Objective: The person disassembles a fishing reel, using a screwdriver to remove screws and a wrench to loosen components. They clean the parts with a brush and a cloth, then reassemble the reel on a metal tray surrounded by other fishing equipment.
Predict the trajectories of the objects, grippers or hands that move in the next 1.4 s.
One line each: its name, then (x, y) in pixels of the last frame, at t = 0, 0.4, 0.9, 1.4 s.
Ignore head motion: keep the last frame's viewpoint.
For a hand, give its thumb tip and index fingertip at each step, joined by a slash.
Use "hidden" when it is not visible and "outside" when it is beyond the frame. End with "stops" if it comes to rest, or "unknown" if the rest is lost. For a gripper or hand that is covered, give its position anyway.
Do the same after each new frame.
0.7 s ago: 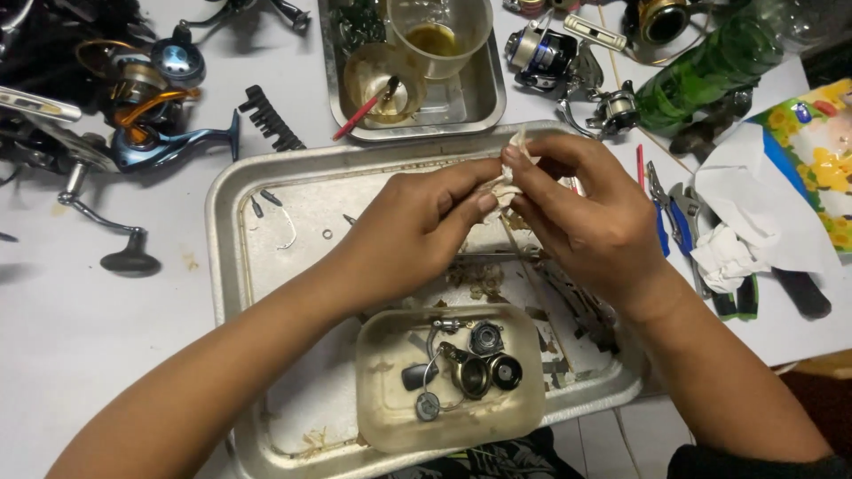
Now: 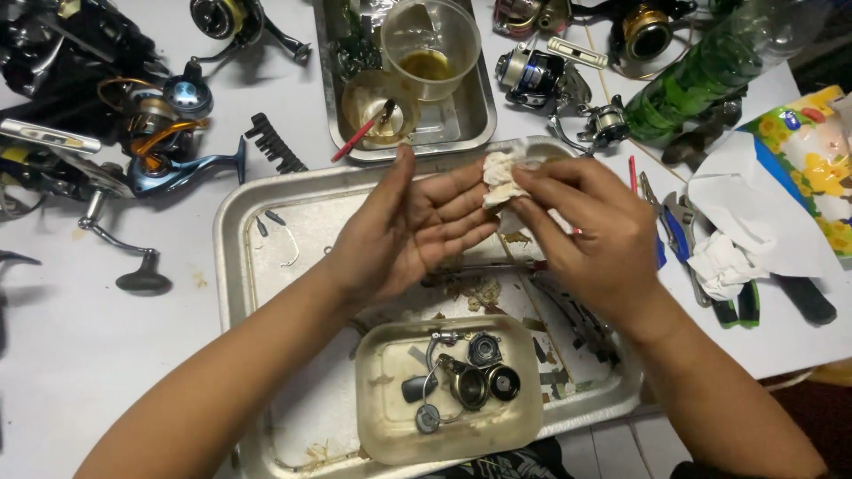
small crumpled white tissue: (502, 178) (463, 207) (490, 196) (538, 167)
left hand: (405, 149)/(491, 168) (412, 164)/(483, 138) (484, 246)/(498, 135) (465, 246)/(522, 191)
right hand: (515, 195)/(517, 169) (447, 232)/(446, 220) (489, 215)/(490, 209) (547, 179)/(548, 168)

